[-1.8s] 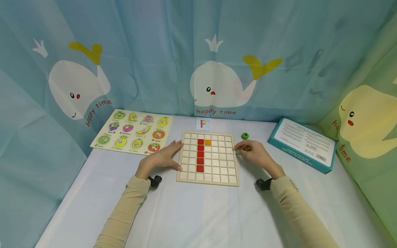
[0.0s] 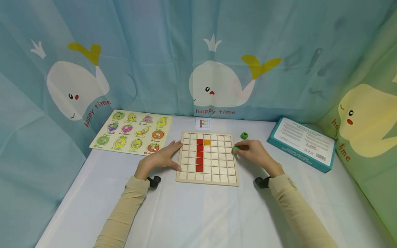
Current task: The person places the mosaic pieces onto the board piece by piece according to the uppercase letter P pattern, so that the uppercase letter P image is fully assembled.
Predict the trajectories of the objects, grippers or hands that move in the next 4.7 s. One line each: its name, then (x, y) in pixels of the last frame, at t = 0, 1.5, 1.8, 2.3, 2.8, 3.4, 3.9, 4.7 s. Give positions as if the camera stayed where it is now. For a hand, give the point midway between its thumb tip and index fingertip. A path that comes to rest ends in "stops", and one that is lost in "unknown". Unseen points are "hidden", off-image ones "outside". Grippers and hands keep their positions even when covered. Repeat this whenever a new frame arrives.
green square tile: (235, 149) (210, 152) (209, 153) stops
right hand: (242, 149) (217, 153) (216, 155) (216, 153) (229, 152) (250, 149) (254, 149) (247, 146)

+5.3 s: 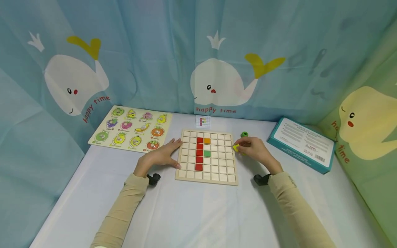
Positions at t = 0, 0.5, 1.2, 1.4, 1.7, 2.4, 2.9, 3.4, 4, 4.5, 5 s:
yellow quarter-circle tile: (236, 147) (224, 151) (214, 154) stops
yellow square tile: (252, 148) (252, 148) (252, 148) (252, 148) (252, 148) (251, 146) (250, 146) (249, 145) (233, 145) (220, 146) (214, 147)
right hand: (244, 147) (233, 150) (224, 152) (224, 150) (230, 148) (252, 146) (257, 145) (257, 145) (244, 144) (230, 145) (223, 147)

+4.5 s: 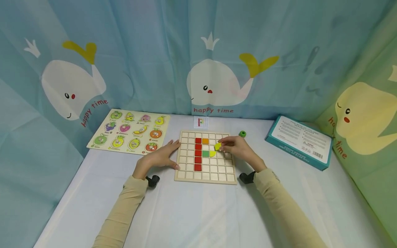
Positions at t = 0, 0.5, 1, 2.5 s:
right hand: (228, 145) (221, 146) (232, 146) (247, 148)

